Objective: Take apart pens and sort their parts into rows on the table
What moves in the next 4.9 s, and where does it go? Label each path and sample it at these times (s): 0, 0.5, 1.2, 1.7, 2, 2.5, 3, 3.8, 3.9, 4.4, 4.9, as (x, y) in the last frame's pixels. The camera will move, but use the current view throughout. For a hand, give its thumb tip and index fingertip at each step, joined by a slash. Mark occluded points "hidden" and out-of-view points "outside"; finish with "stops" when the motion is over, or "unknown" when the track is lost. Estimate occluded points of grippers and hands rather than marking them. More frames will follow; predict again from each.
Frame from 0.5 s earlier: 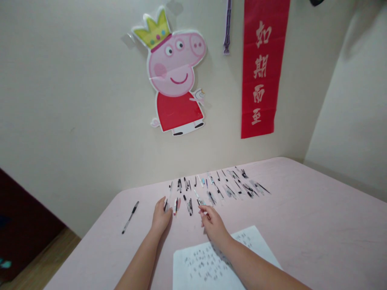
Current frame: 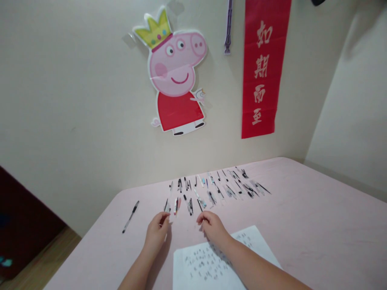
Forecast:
clear gel pen with black grip: (131, 217) (131, 217) (131, 217) (143, 204) (184, 212) (188, 221) (187, 229) (188, 229) (187, 228) (181, 224) (186, 225)
left hand: (166, 217)/(167, 215) (140, 219)/(142, 217) (129, 224)/(125, 232) (139, 217)/(142, 222) (175, 221)/(176, 229) (184, 231)/(187, 225) (186, 233)/(192, 232) (187, 231)/(191, 233) (187, 231)/(192, 230) (184, 226)/(186, 227) (188, 228)/(193, 225)
right hand: (204, 225)/(198, 224) (204, 229)/(196, 231) (204, 230)/(196, 231) (203, 229)/(196, 231) (201, 210)/(199, 209) (199, 210)/(200, 215) (191, 224)/(190, 224) (190, 225)/(189, 227) (190, 225)/(189, 227) (197, 213)/(196, 214) (194, 221)/(194, 222)

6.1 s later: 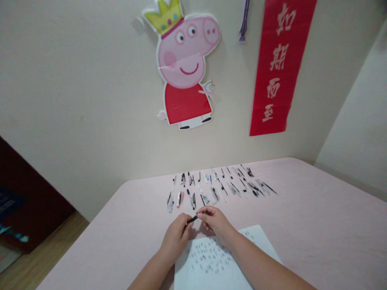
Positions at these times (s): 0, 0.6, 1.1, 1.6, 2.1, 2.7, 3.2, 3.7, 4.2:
clear gel pen with black grip: (190, 221) (190, 220) (189, 218) (190, 219) (183, 218) (190, 222) (189, 229) (190, 234) hidden
black gel pen refill: hidden hidden hidden hidden (208, 201) (196, 220) (193, 242) (194, 247) hidden
left hand: (191, 224)/(194, 225) (190, 225)/(191, 220) (189, 222)/(191, 220) (190, 220)/(191, 224) (185, 222)/(186, 222) (197, 219)/(196, 223) (193, 219)/(193, 219) (192, 219)/(193, 219) unknown
right hand: (197, 215)/(197, 215) (197, 213)/(198, 214) (201, 209)/(202, 208) (198, 213)/(197, 210) (215, 196)/(216, 198) (201, 209)/(201, 212) (198, 219)/(194, 219) (192, 233)/(182, 231) (196, 227)/(184, 217)

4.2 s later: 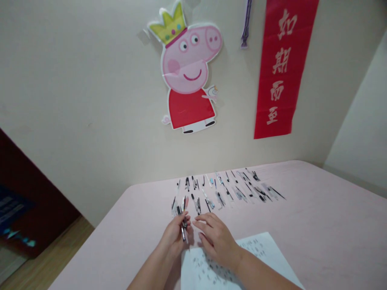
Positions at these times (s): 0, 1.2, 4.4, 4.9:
right hand: (203, 235)/(191, 224) (208, 225)/(198, 218) (275, 191)/(273, 191) (270, 190)/(272, 193)

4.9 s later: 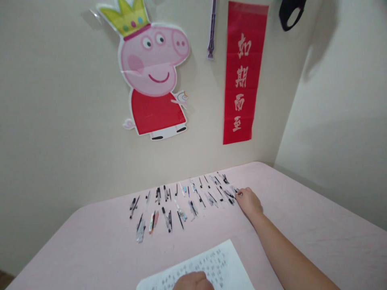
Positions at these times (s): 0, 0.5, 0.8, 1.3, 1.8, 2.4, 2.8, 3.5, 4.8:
translucent pen barrel: (235, 190) (231, 186) (201, 221) (196, 252) (186, 256) (186, 254) (177, 250) (180, 252) (180, 252)
small clear pen plunger: hidden hidden hidden hidden hidden (232, 184) (196, 214) (187, 242) hidden
right hand: (237, 194)/(239, 196) (234, 191)/(235, 194) (209, 225)/(208, 227) (201, 234)/(201, 238) (237, 189)/(234, 188) (232, 184)/(229, 186) (197, 216)/(196, 217) (190, 243)/(186, 244) (239, 194)/(235, 190)

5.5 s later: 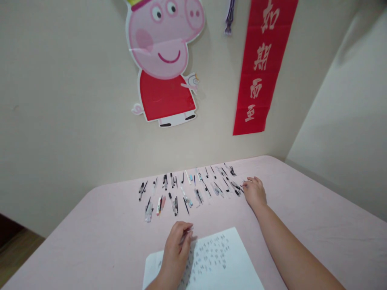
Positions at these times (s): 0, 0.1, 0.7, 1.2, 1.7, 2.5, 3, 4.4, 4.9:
translucent pen barrel: (186, 234) (186, 233) (186, 234) (186, 233) (185, 234) (184, 237) (176, 231) (177, 226) (179, 227)
small pen clicker piece: (243, 186) (243, 186) (200, 206) (192, 224) (192, 225) hidden hidden hidden hidden
long black ink refill: (250, 187) (250, 187) (250, 187) (250, 187) (250, 187) (249, 185) (251, 182) (194, 220) (189, 223)
left hand: (190, 233)/(193, 229) (190, 232)/(193, 229) (188, 233)/(191, 229) (189, 233)/(193, 230) (189, 233)/(194, 230) (190, 234)/(193, 231) (182, 227)/(185, 223) (179, 228)/(184, 222) (182, 229)/(187, 223)
right hand: (246, 186)/(243, 187) (246, 185)/(243, 187) (206, 203)/(204, 207) (194, 227)/(192, 226) (194, 222)/(195, 222) (254, 188)/(254, 189) (253, 185)/(253, 187) (204, 216)/(204, 219) (198, 213)/(198, 214)

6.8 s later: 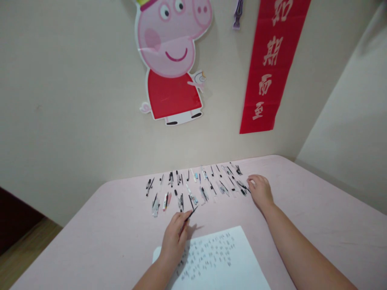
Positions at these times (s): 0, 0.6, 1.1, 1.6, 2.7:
long black ink refill: (192, 213) (194, 212) (196, 211) (199, 215) (199, 214)
small pen tip piece: (249, 180) (212, 190) (208, 198) (207, 201) (205, 202)
right hand: (248, 181)/(246, 182) (214, 191)/(211, 192) (206, 197)/(209, 202) (201, 203)/(199, 200) (203, 199)/(197, 202)

